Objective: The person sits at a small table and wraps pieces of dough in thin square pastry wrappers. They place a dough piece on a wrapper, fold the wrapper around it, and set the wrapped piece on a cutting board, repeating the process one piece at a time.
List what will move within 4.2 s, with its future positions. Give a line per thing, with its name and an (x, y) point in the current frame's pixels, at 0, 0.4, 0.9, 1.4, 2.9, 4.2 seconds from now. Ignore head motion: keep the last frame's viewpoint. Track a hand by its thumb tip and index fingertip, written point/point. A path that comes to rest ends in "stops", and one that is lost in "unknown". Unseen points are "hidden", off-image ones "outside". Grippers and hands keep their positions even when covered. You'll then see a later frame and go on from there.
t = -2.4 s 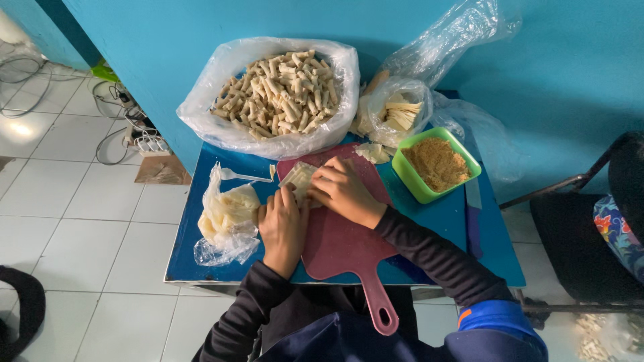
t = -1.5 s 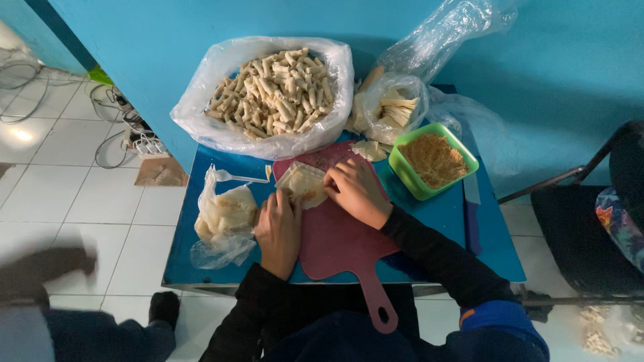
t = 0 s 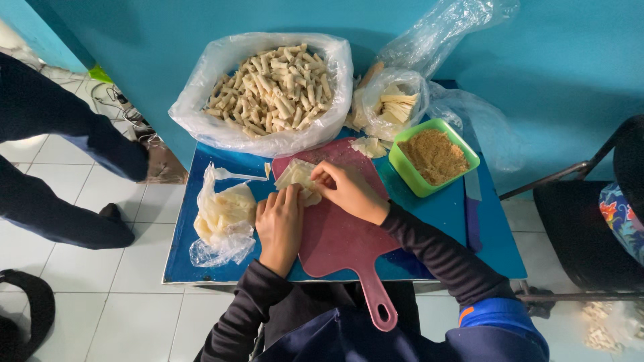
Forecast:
right hand: (314, 187)/(315, 179) (313, 193)/(308, 184) (313, 197)/(309, 192) (313, 198)/(306, 190) (313, 194)/(314, 188) (306, 182)/(305, 179)

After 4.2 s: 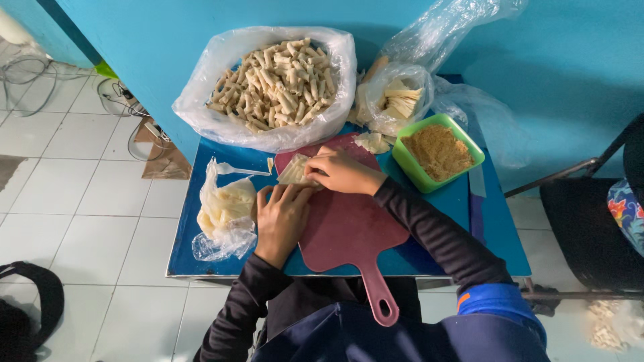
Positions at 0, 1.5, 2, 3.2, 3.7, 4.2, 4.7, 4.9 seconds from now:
thin pale pastry wrapper: (299, 172) (301, 169) (301, 169) (301, 167) (301, 164) (300, 157) (313, 159) (311, 157)
left hand: (306, 203)/(311, 188) (303, 189)/(304, 184) (304, 191)/(303, 183) (298, 190)/(300, 177) (290, 191)/(288, 163) (288, 191)/(293, 156) (291, 190)/(307, 156) (289, 194)/(309, 158)
right hand: (309, 178)/(308, 175) (314, 185)/(314, 179) (317, 188)/(312, 175) (314, 179)/(313, 172) (316, 181)/(305, 169) (307, 164)/(306, 157) (326, 156)/(313, 159) (324, 157)/(310, 157)

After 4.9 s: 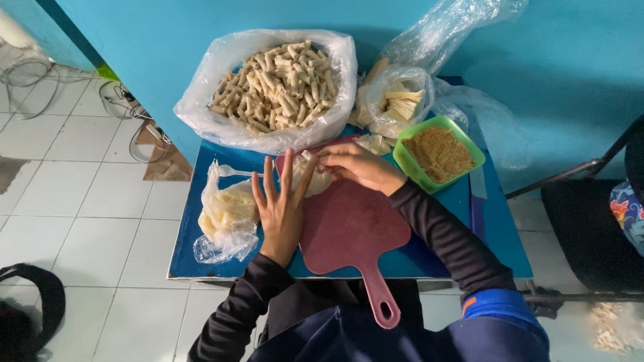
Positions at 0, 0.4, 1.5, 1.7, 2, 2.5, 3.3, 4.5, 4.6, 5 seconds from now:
left hand: (290, 195)/(310, 160) (316, 197)/(315, 183) (289, 194)/(281, 187) (292, 192)/(282, 192) (294, 190)/(285, 195) (295, 190)/(284, 195) (300, 191)/(293, 186) (293, 190)/(288, 179) (297, 190)/(289, 178) (307, 189)/(290, 177)
right hand: (325, 159)/(311, 158) (356, 104)/(361, 92) (424, 147)/(428, 149) (378, 148)/(380, 149) (313, 181)/(312, 178) (314, 189)/(308, 181) (317, 183)/(319, 177) (418, 142)/(426, 144) (394, 145)/(398, 144) (312, 182)/(314, 177)

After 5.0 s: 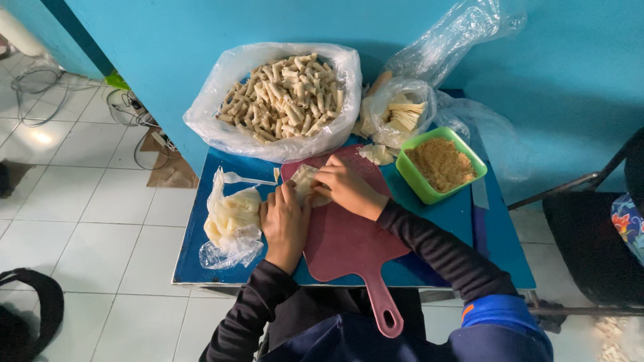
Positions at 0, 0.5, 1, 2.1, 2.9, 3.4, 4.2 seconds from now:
left hand: (310, 198)/(293, 185) (302, 196)/(293, 188) (302, 200)/(293, 188) (304, 196)/(300, 184) (297, 208)/(297, 192) (301, 196)/(299, 192) (301, 192)/(298, 189)
right hand: (315, 191)/(316, 186) (314, 193)/(314, 184) (327, 186)/(321, 182) (311, 192)/(310, 179) (317, 199)/(312, 193) (316, 212)/(313, 197) (310, 190)/(311, 186)

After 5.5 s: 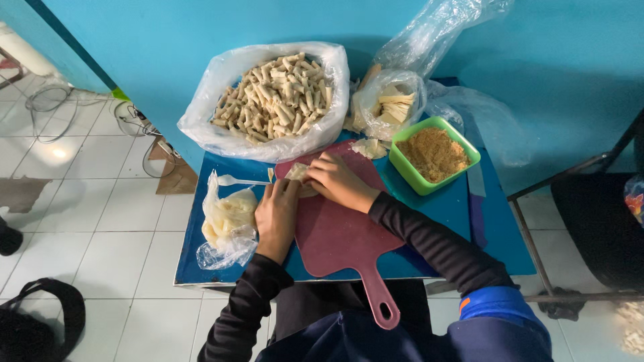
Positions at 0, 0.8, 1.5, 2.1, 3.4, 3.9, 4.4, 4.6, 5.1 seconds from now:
thin pale pastry wrapper: hidden hidden hidden (305, 182) (322, 193) (336, 213) (333, 218) stops
left hand: (294, 195)/(296, 185) (294, 192)/(294, 181) (291, 197)/(289, 170) (288, 197)/(274, 165) (322, 206)/(322, 200) (314, 228)/(323, 206) (320, 225)/(308, 225) (326, 233)/(308, 229) (333, 228)/(310, 230)
right hand: (312, 184)/(307, 180) (310, 184)/(306, 178) (311, 181)/(300, 173) (310, 166)/(304, 157) (434, 175)/(434, 169) (431, 164)/(433, 162) (350, 203)/(352, 202) (335, 222)/(336, 219) (341, 222)/(335, 216)

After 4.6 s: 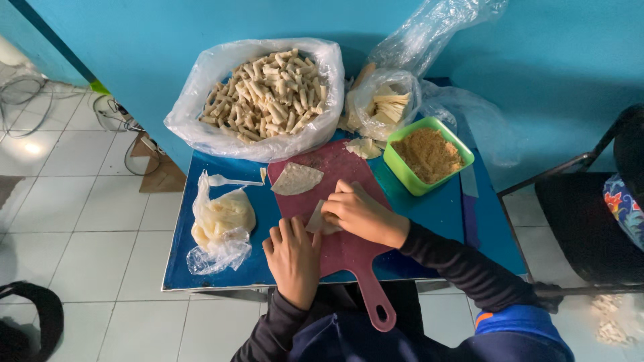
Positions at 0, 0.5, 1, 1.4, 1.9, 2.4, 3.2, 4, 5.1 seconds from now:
left hand: (317, 233)/(299, 228) (325, 227)/(302, 230) (322, 227)/(304, 230) (324, 231)/(313, 224) (325, 226)/(313, 215) (325, 225)/(319, 220) (323, 237)/(318, 226) (322, 239)/(325, 230) (321, 228)/(316, 218)
right hand: (327, 221)/(327, 218) (333, 222)/(327, 215) (334, 221)/(329, 217) (328, 221)/(331, 215) (342, 214)/(338, 211) (347, 215)/(352, 209) (331, 227)/(330, 217) (337, 223)/(336, 214) (332, 224)/(331, 218)

